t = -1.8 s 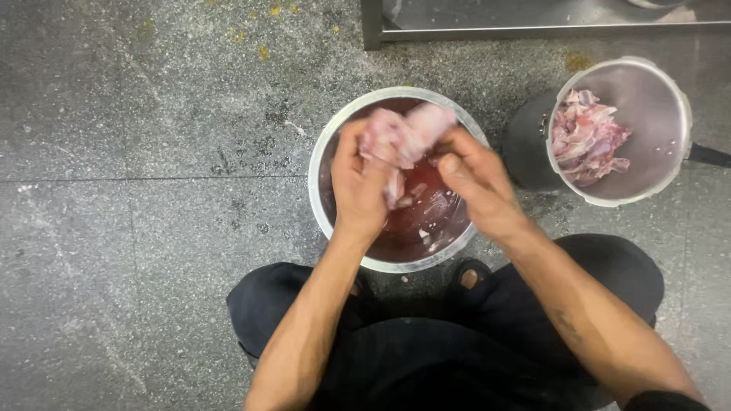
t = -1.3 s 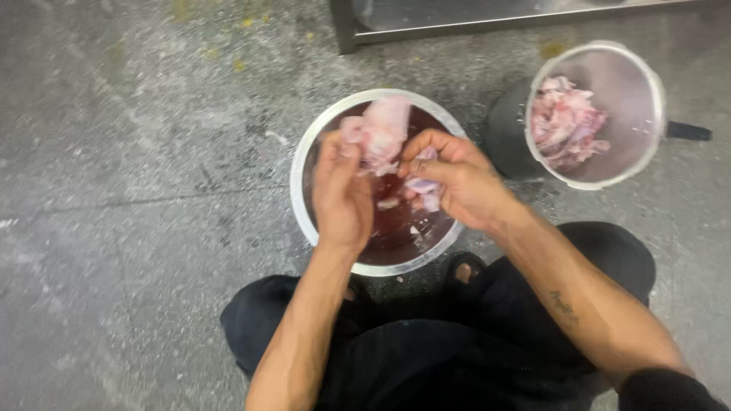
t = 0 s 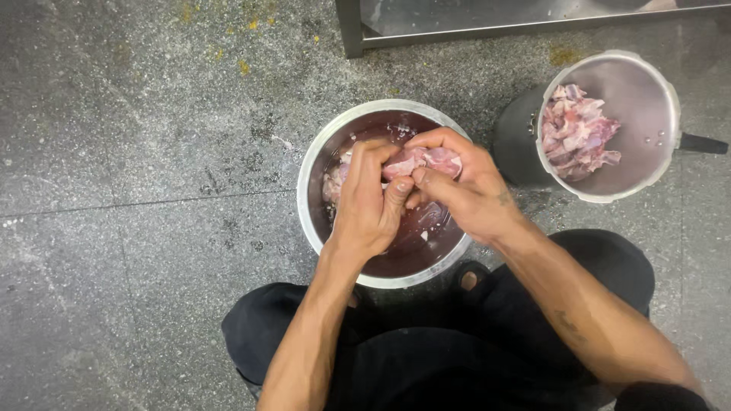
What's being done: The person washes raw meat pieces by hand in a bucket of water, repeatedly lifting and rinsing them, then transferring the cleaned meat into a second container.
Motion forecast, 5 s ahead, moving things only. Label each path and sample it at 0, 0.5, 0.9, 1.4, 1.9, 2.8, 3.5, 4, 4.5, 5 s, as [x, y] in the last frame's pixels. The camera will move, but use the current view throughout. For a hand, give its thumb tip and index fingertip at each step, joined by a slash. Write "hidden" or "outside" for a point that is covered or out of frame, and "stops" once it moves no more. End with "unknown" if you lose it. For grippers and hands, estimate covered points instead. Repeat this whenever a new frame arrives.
pink raw meat piece: [423, 163] [419, 164] [415, 156] [417, 159] [614, 136] hidden hidden hidden hidden hidden
large bunch of raw meat pieces: [336, 180] [336, 180] [336, 180] [336, 180] [367, 188] [400, 195] [377, 175] [379, 172] [362, 168] [380, 152]
pink fatty raw meat chunk: hidden hidden hidden hidden hidden hidden [438, 133] [445, 130] [488, 106] hidden
left hand: [413, 182]/[394, 149] [399, 175]/[400, 149] [401, 185]/[396, 137] [411, 174]/[397, 125] [388, 194]/[372, 163] [402, 218]/[381, 175] [368, 203]/[324, 138] [364, 192]/[346, 137] [349, 182]/[325, 133] [357, 167]/[334, 114]
right hand: [418, 173]/[410, 150] [410, 181]/[416, 157] [422, 187]/[431, 136] [425, 179]/[420, 151] [626, 141]/[653, 104] [518, 151]/[522, 120] [406, 151]/[414, 125] [422, 145]/[414, 124] [455, 116]/[451, 105] [573, 120]/[597, 96]

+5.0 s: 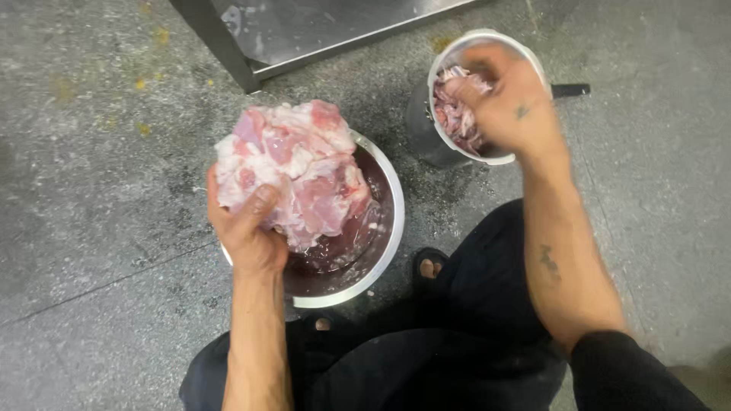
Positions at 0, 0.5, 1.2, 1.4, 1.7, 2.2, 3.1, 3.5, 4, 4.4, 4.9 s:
large bunch of raw meat pieces: [294, 171] [296, 202] [305, 197] [285, 190] [244, 190] [282, 158] [282, 157] [267, 165] [305, 181] [287, 183] [266, 182]
left hand: [271, 191]/[235, 150] [258, 222]/[245, 161] [266, 183]/[246, 165] unknown
right hand: [449, 88]/[461, 62] [323, 186]/[305, 167] [319, 170]/[314, 161] [298, 205]/[300, 183] [287, 263]/[272, 164] [298, 227]/[307, 149] [322, 200]/[311, 157] [331, 217]/[303, 164] [336, 194]/[325, 97] [303, 179]/[308, 132] [305, 194]/[296, 148]

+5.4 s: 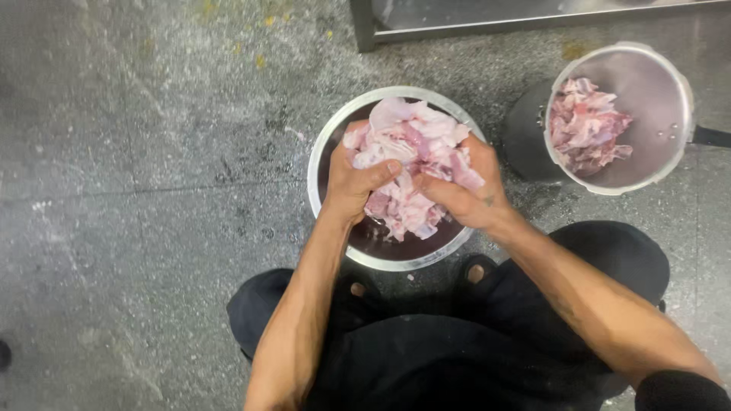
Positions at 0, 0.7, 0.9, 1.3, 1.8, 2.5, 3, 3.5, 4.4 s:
large bunch of raw meat pieces: [411, 163] [413, 167] [414, 166] [407, 155] [393, 168] [347, 154] [349, 141] [346, 143] [361, 148]
left hand: [397, 167]/[385, 125] [378, 177]/[386, 133] [373, 179]/[381, 131] [374, 167]/[366, 122] [388, 188]/[351, 143] [333, 179]/[301, 128] [336, 164]/[297, 131] [334, 152]/[304, 129] [362, 157]/[332, 135]
right hand: [417, 181]/[416, 137] [438, 186]/[426, 146] [444, 183]/[429, 144] [441, 158]/[422, 116] [421, 171]/[416, 136] [450, 133]/[449, 145] [412, 166]/[416, 139] [381, 194]/[398, 116] [405, 191]/[405, 163]

